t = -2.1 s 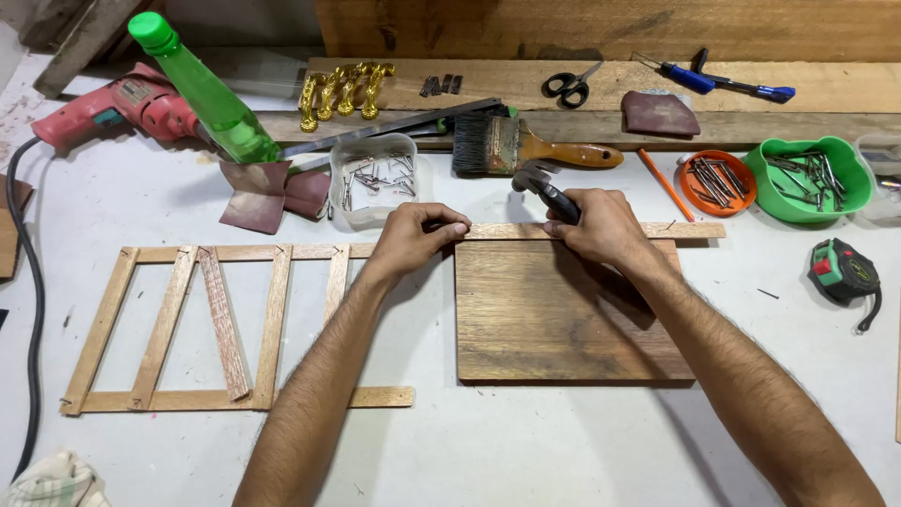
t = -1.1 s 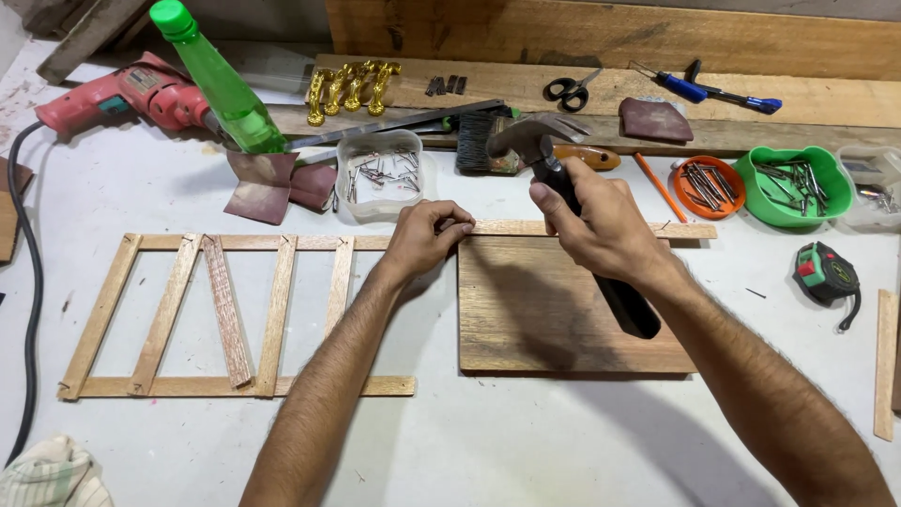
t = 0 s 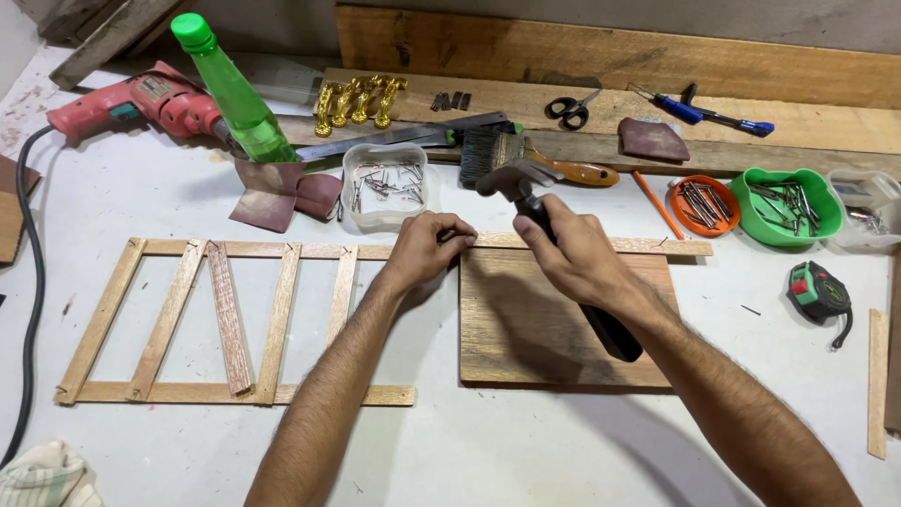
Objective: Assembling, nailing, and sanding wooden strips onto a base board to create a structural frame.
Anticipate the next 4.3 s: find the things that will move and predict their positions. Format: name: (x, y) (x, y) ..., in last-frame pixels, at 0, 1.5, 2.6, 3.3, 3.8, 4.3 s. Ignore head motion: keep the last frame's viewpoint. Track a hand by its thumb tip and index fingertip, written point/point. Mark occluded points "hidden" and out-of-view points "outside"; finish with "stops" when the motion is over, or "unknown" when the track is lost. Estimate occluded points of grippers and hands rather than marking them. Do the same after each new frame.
claw hammer with black handle: (558, 246) (558, 261) (603, 274) (753, 387) (746, 414) (797, 405)
left hand: (472, 240)/(473, 235) (473, 249)/(470, 231) (468, 249)/(471, 231) (779, 384)/(823, 335) (785, 403)/(822, 377) (700, 344)/(720, 309)
right hand: (522, 223)/(527, 232) (527, 234)/(531, 241) (598, 246)/(605, 262) (832, 407)/(852, 397) (842, 407)/(860, 406) (739, 348)/(752, 341)

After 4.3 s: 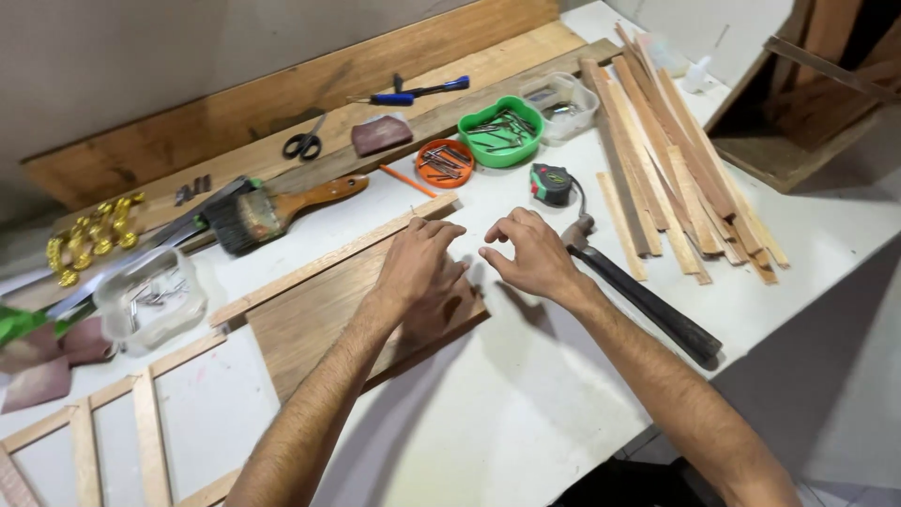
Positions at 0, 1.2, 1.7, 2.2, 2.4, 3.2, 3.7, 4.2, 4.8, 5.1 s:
maroon sandpaper sheet with pale backing: (381, 135) (376, 135) (382, 141) (340, 144) (310, 170) (155, 315) (183, 320) (265, 293) (297, 281) (289, 288)
left hand: (462, 267)/(460, 232) (356, 169)/(350, 154) (362, 167)/(353, 144) (306, 160)/(289, 140) (258, 183)/(241, 173) (72, 339)/(64, 321) (120, 318)/(92, 291) (206, 286)/(196, 267) (240, 280)/(235, 255) (217, 300)/(231, 268)
right hand: (483, 253)/(492, 242) (402, 142)/(399, 121) (410, 148)/(405, 134) (376, 148)/(371, 129) (334, 155)/(328, 129) (139, 282)/(127, 245) (178, 263)/(162, 244) (266, 232)/(244, 207) (298, 229)/(269, 191) (304, 240)/(295, 244)

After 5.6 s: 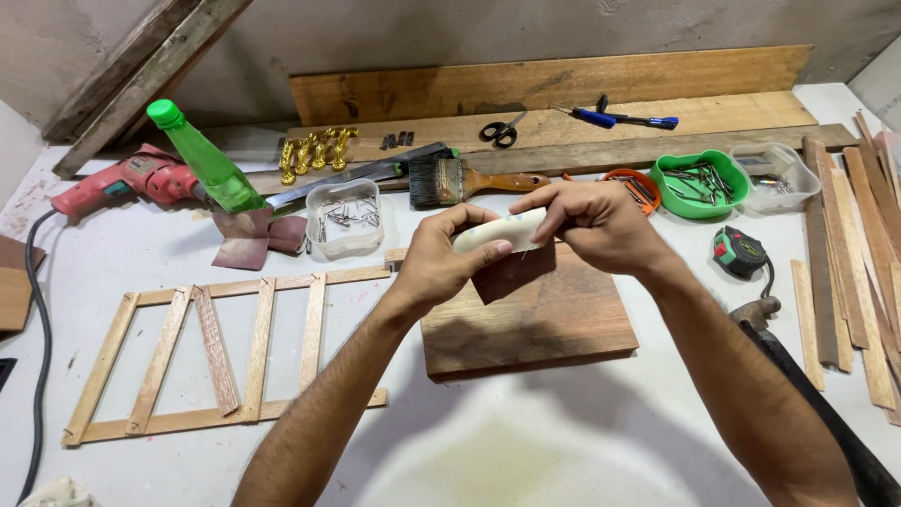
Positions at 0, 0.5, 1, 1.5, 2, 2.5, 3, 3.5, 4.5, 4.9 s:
maroon sandpaper sheet with pale backing: (511, 249) (515, 237) (514, 241) (509, 253) (504, 247) (497, 233) (466, 215) (467, 209) (463, 226) (468, 211)
left hand: (508, 247)/(501, 226) (511, 218)/(504, 208) (501, 207)/(497, 212) (494, 214)/(490, 212) (475, 242)/(480, 221) (469, 252)/(481, 222) (472, 213)/(457, 213) (455, 172)/(457, 204) (428, 157)/(441, 198) (435, 141)/(445, 212)
right hand: (557, 233)/(543, 240) (527, 197)/(516, 204) (514, 192)/(509, 201) (521, 220)/(507, 208) (528, 229)/(520, 224) (523, 241)/(515, 241) (488, 174)/(488, 201) (467, 174)/(483, 187) (457, 159)/(467, 209) (486, 138)/(476, 193)

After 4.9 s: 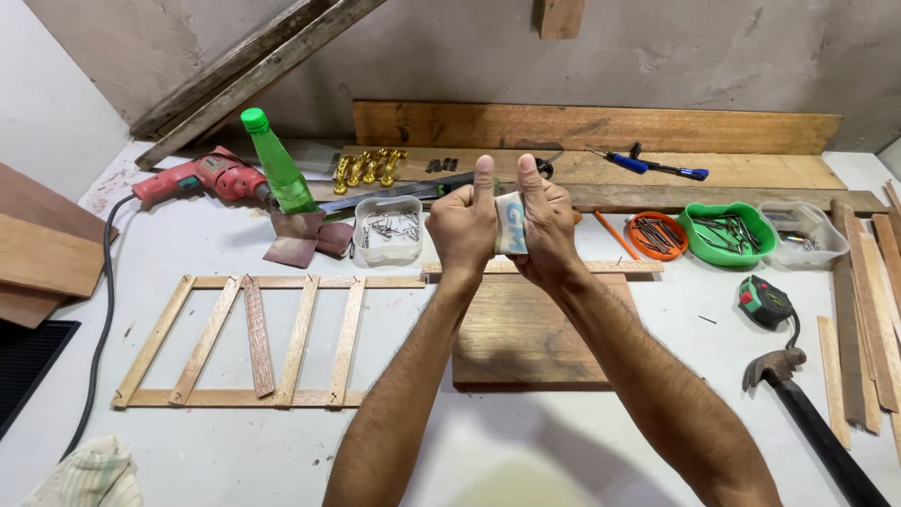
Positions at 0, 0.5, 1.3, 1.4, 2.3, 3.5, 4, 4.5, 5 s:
maroon sandpaper sheet with pale backing: (510, 224) (518, 244) (529, 311) (527, 314) (565, 275) (563, 278) (535, 279) (497, 275) (569, 277)
left hand: (487, 163)/(488, 224) (483, 181)/(485, 241) (505, 324)/(526, 308) (510, 327)/(525, 314) (541, 294)/(560, 272) (546, 304)/(556, 277) (514, 302)/(527, 277) (483, 297)/(489, 275) (554, 300)/(561, 274)
right hand: (533, 162)/(519, 209) (510, 225)/(517, 233) (556, 334)/(535, 309) (555, 339)/(535, 312) (588, 302)/(576, 274) (582, 306)/(570, 278) (559, 298)/(543, 279) (522, 294)/(503, 278) (593, 299)/(577, 278)

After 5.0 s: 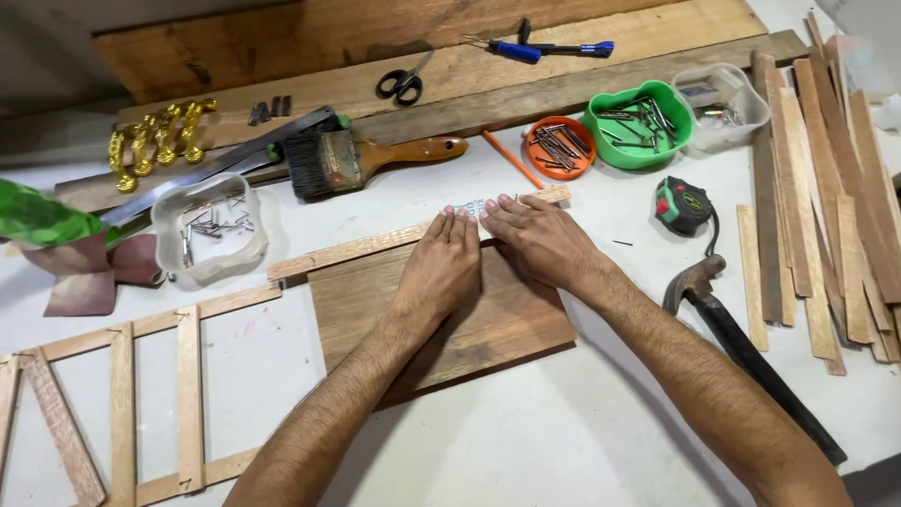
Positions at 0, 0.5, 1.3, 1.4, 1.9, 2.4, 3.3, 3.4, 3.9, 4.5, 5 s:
maroon sandpaper sheet with pale backing: (476, 215) (391, 233) (483, 233) (489, 249) (480, 210) (389, 232) (512, 229) (517, 239) (519, 198) (472, 175) (472, 175)
left hand: (463, 250)/(467, 214) (377, 267)/(382, 234) (464, 273)/(470, 233) (473, 284)/(481, 247) (466, 243)/(474, 214) (382, 269)/(387, 239) (490, 253)/(494, 233) (488, 253)/(496, 244) (472, 183)/(475, 200) (441, 202)/(453, 203) (461, 205)/(460, 196)
right hand: (508, 238)/(487, 214) (426, 250)/(402, 230) (512, 258)/(490, 233) (520, 272)/(500, 249) (515, 231)/(487, 213) (452, 260)/(402, 238) (538, 257)/(513, 235) (544, 269)/(521, 252) (555, 201)/(535, 184) (511, 191)/(498, 188) (487, 186)/(512, 193)

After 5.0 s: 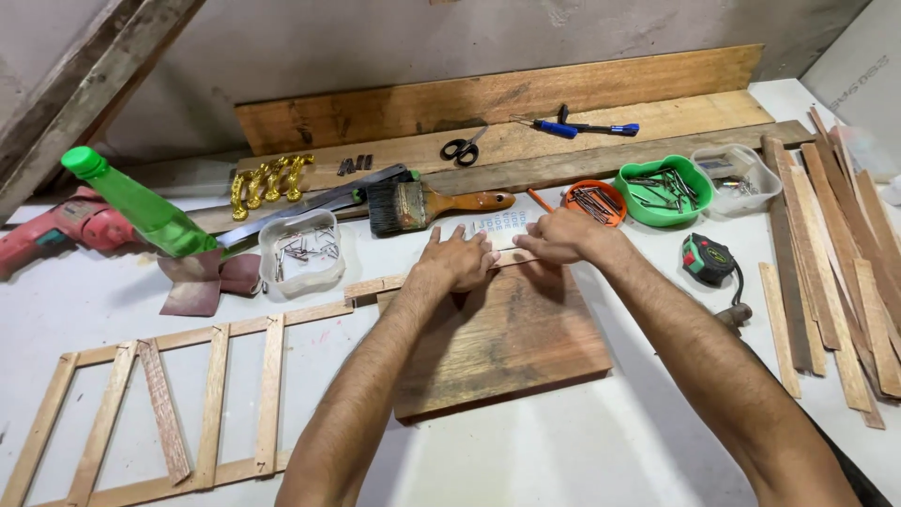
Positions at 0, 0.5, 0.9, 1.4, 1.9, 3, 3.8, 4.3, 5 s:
wide paintbrush with orange wooden handle: (435, 204) (446, 195) (445, 196) (466, 170) (465, 280) (530, 251) (705, 249) (523, 211) (437, 205)
left hand: (494, 256)/(491, 250) (440, 215)/(429, 203) (428, 203)/(430, 190) (476, 199)/(466, 187) (473, 298)/(469, 277) (533, 353)/(488, 280) (663, 343)/(646, 265) (496, 272)/(471, 227) (444, 244)/(418, 208)
right hand: (517, 240)/(538, 249) (508, 191)/(510, 189) (488, 205)/(489, 186) (494, 143)/(499, 119) (480, 326)/(459, 299) (509, 272)/(504, 238) (666, 263)/(676, 237) (514, 217)/(493, 207) (511, 193)/(509, 181)

